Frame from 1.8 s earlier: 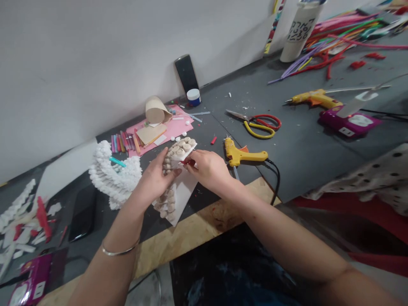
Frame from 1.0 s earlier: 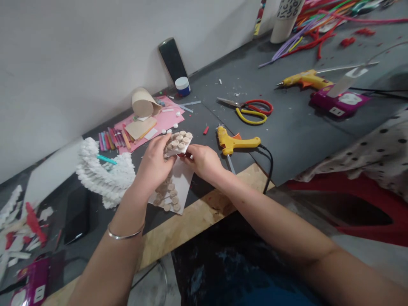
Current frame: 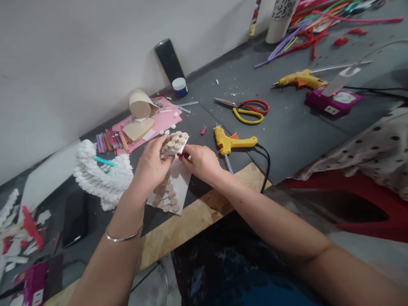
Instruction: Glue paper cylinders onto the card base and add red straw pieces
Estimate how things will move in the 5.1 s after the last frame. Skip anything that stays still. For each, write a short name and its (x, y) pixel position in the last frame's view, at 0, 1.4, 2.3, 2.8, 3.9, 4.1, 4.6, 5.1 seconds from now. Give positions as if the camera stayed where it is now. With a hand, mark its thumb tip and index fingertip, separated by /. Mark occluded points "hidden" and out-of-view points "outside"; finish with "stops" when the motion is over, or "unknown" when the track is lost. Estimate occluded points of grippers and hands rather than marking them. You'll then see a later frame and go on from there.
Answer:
beige paper-cylinder staircase on white card base: (171, 173) (171, 173) (170, 173) (170, 172) (170, 173) (170, 173) (167, 174) (162, 179)
red straw piece: (182, 156) (181, 157) (180, 155) (181, 156) (181, 156) (181, 157) (179, 157) (173, 163)
left hand: (170, 156)/(170, 135) (170, 155)/(170, 135) (169, 153)/(166, 134) (170, 155)/(167, 134) (171, 157)/(166, 133) (169, 157)/(164, 133) (169, 159)/(160, 136) (164, 163)/(161, 140)

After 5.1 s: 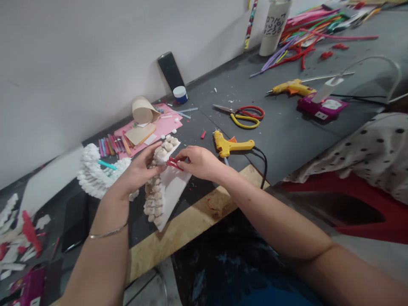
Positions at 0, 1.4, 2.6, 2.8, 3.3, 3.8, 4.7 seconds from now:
red straw piece: (177, 160) (180, 166) (187, 170) (189, 172) (193, 167) (193, 153) (184, 160)
right hand: (180, 163)/(177, 162) (185, 170)/(181, 173) (185, 172)/(183, 174) (186, 172)/(184, 176) (187, 172)/(192, 167) (190, 155)/(202, 152) (185, 164)/(180, 164)

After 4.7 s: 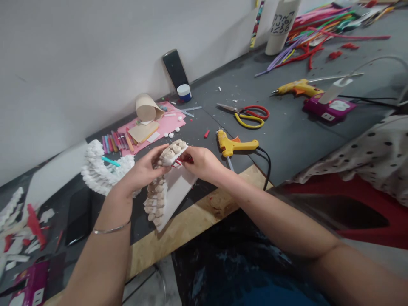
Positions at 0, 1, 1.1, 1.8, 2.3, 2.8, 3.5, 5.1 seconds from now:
red straw piece: (178, 163) (179, 162) (179, 162) hidden hidden hidden hidden (181, 193)
red straw piece: (187, 158) (188, 155) (190, 155) (198, 164) (199, 176) (197, 179) (202, 171) hidden
left hand: (172, 167)/(170, 145) (173, 166)/(171, 145) (174, 165)/(170, 145) (175, 166)/(165, 139) (131, 180)/(140, 181) (157, 245)/(168, 248) (196, 207)/(191, 190) (187, 203)/(193, 199)
right hand: (188, 163)/(183, 162) (192, 159)/(189, 159) (192, 160)/(188, 160) (203, 167)/(199, 168) (203, 181)/(199, 181) (198, 181)/(200, 180) (200, 174)/(201, 173) (187, 194)/(181, 195)

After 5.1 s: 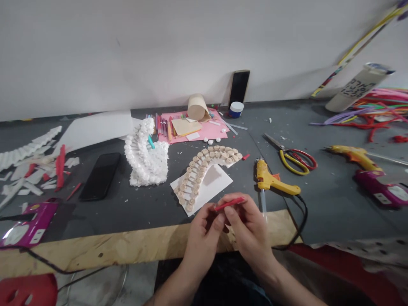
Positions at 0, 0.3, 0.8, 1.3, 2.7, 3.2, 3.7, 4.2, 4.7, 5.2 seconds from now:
red straw piece: (229, 203) (231, 204) (325, 178) (317, 179) (227, 168) (228, 167) (226, 166) stops
red straw piece: hidden hidden (219, 214) (220, 212) (226, 204) stops
left hand: (225, 214)/(226, 212) (234, 211)/(232, 207) (220, 216)/(219, 219) (217, 216)/(220, 211) (220, 206)/(225, 202) stops
right hand: (228, 206)/(224, 205) (228, 207)/(225, 206) (313, 177)/(309, 174) (305, 184)/(302, 177) (223, 173)/(223, 173) (223, 170)/(224, 170) stops

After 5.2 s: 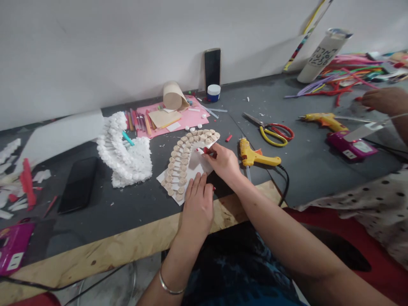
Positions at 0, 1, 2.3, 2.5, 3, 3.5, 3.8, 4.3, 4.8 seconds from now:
red straw piece: (212, 188) (210, 187) (211, 187) (211, 188) (210, 187) (209, 187) (211, 191) (214, 194) (212, 197)
left hand: (208, 192)/(213, 187) (208, 190)/(212, 185) (209, 190)/(212, 185) (209, 190)/(211, 186) (209, 190)/(212, 187) (210, 190)/(213, 186) (215, 191)/(217, 182) (218, 196)/(219, 184) (174, 186)/(158, 173)
right hand: (206, 155)/(206, 154) (205, 152)/(204, 151) (206, 153)/(205, 151) (206, 154)/(204, 152) (210, 156)/(207, 150) (233, 155)/(229, 151) (247, 138)/(247, 142) (220, 142)/(216, 142) (212, 148)/(210, 149)

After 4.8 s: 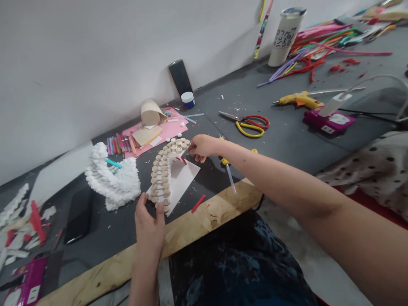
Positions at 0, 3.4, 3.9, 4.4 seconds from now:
beige paper-cylinder staircase on white card base: (168, 174) (176, 164) (174, 160) (165, 174)
red straw piece: (184, 160) (158, 194) (161, 191) (169, 194)
left hand: (160, 202)/(145, 192) (156, 173)/(157, 170) (167, 183)/(162, 177) unknown
right hand: (192, 156)/(190, 157) (184, 167)/(177, 159) (182, 168)/(183, 160) (182, 181)/(174, 166)

